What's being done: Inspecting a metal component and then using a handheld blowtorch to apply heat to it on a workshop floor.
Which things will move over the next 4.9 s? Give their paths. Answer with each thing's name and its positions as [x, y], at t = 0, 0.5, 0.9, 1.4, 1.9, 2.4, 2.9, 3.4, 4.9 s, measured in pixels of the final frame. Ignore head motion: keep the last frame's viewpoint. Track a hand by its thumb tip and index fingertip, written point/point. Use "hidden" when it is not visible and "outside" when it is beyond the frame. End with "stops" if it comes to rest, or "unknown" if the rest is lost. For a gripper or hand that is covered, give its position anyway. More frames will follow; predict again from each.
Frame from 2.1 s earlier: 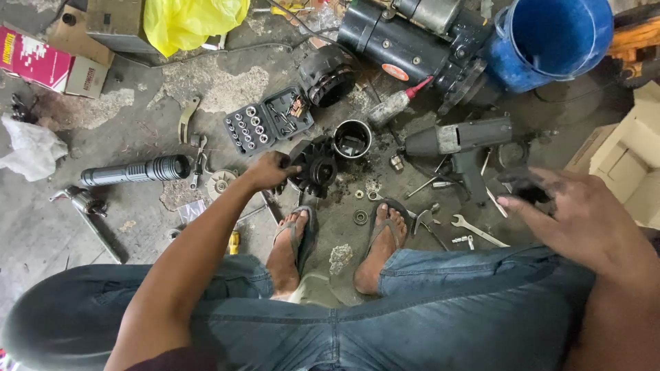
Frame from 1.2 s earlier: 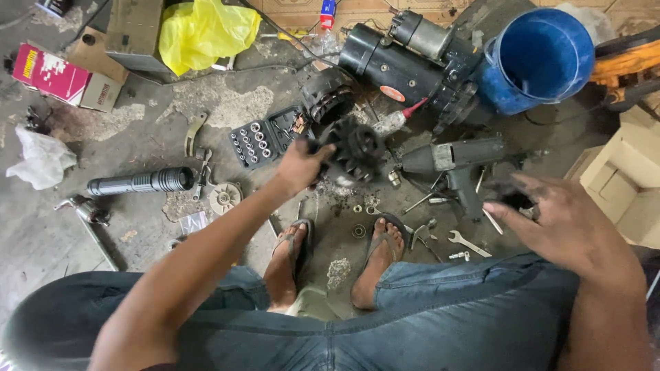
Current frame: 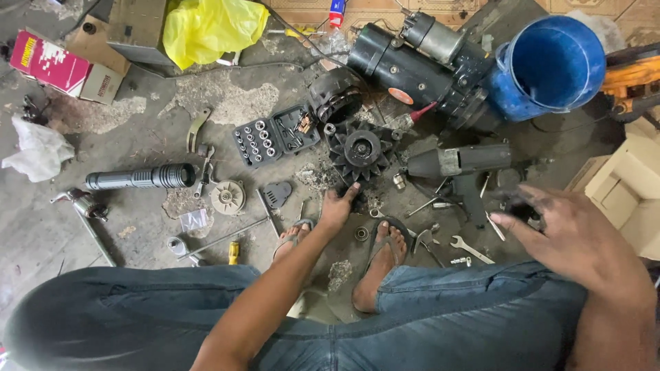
left hand: [356, 186]/[343, 196] [321, 161]/[313, 165] [156, 71]/[133, 48] [241, 107]/[231, 99] [275, 169]/[263, 161] [275, 141]/[270, 123] [288, 192]/[273, 174] [299, 197]/[290, 188] [308, 186]/[293, 180]
right hand: [498, 223]/[518, 203] [484, 218]/[501, 189] [465, 248]/[475, 210] [470, 274]/[504, 245] [465, 229]/[496, 211] [462, 173]/[473, 137] [448, 182]/[457, 145] [455, 184]/[461, 151] [413, 201]/[427, 184]

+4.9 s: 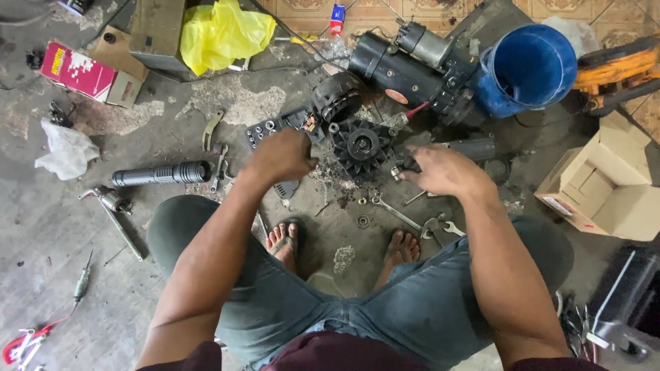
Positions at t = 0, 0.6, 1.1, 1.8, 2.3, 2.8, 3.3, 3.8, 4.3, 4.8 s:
gas canister blowtorch with orange head: hidden hidden hidden [363, 152] [402, 186] [407, 215] [403, 220] [398, 215] [407, 214] [398, 206]
left hand: [313, 165]/[300, 162] [103, 27]/[122, 30] unknown
right hand: [401, 173]/[412, 160] [416, 180]/[423, 170] [422, 175]/[426, 153] [453, 159]/[461, 132] [423, 173]/[445, 185] [424, 204]/[444, 199] [385, 205]/[392, 205] [378, 194]/[393, 204] [395, 192]/[401, 180] [387, 181]/[394, 173]

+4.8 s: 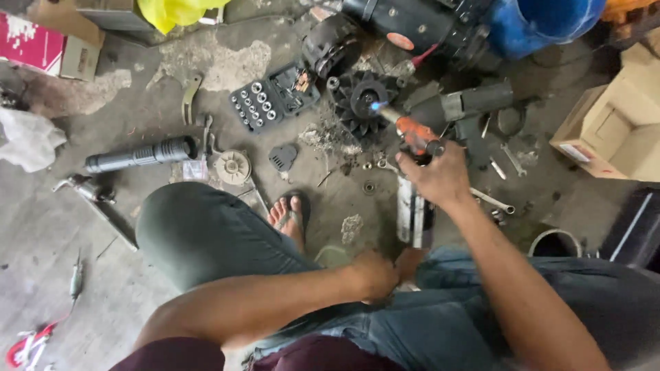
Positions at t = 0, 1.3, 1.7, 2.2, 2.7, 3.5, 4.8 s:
left hand: [378, 288]/[375, 282] [371, 268]/[364, 252] [375, 259]/[367, 244] [405, 238]/[393, 216] [414, 242]/[402, 224] [369, 269]/[366, 249] [369, 267]/[364, 251]
right hand: [402, 158]/[409, 147] [398, 152]/[423, 166] [401, 157]/[419, 165] [387, 169]/[399, 169] [388, 196]/[400, 184] [396, 186]/[411, 171] [390, 182]/[404, 168]

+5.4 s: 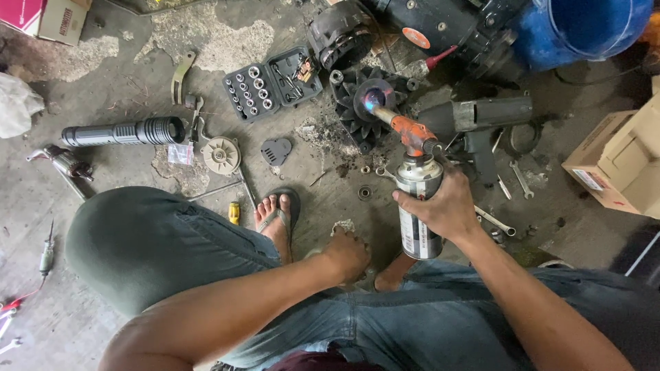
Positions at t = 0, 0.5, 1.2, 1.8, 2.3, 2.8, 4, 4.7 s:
right hand: [392, 193]/[410, 183] [396, 195]/[413, 185] [395, 193]/[417, 177] [396, 190]/[421, 173] [395, 187]/[420, 170] [395, 187]/[419, 172] stops

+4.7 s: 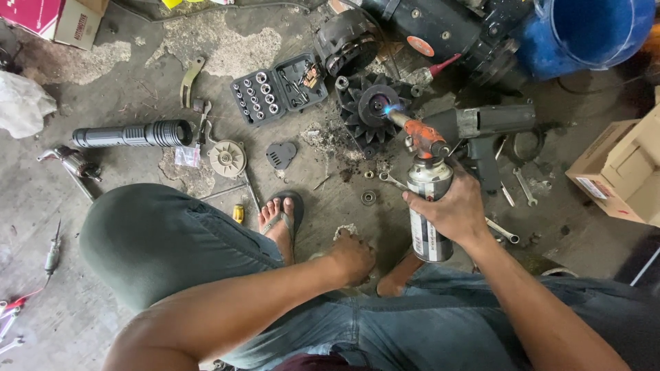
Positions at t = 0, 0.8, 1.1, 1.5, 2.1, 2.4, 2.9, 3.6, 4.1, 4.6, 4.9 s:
right hand: [396, 195]/[422, 176] [396, 198]/[419, 182] [396, 198]/[417, 185] [399, 201]/[415, 183] [395, 203]/[411, 179] [396, 202]/[414, 179] [392, 200]/[412, 176] [393, 201]/[409, 176] [394, 200]/[409, 174] [395, 201]/[411, 170] [395, 201]/[408, 176]

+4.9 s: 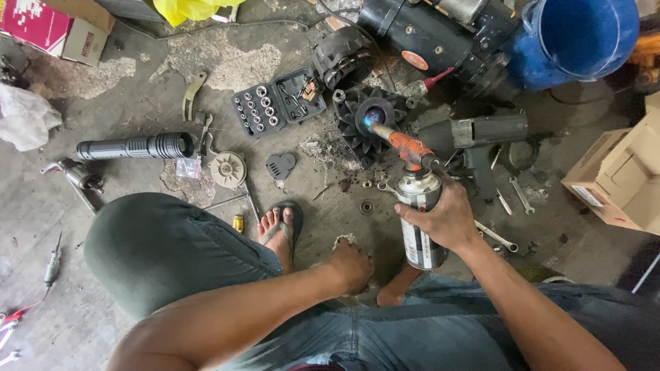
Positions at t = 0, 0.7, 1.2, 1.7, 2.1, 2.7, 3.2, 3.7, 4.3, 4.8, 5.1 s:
right hand: [394, 211]/[407, 187] [393, 206]/[406, 191] [393, 203]/[410, 186] [396, 198]/[414, 177] [398, 196]/[417, 176] stops

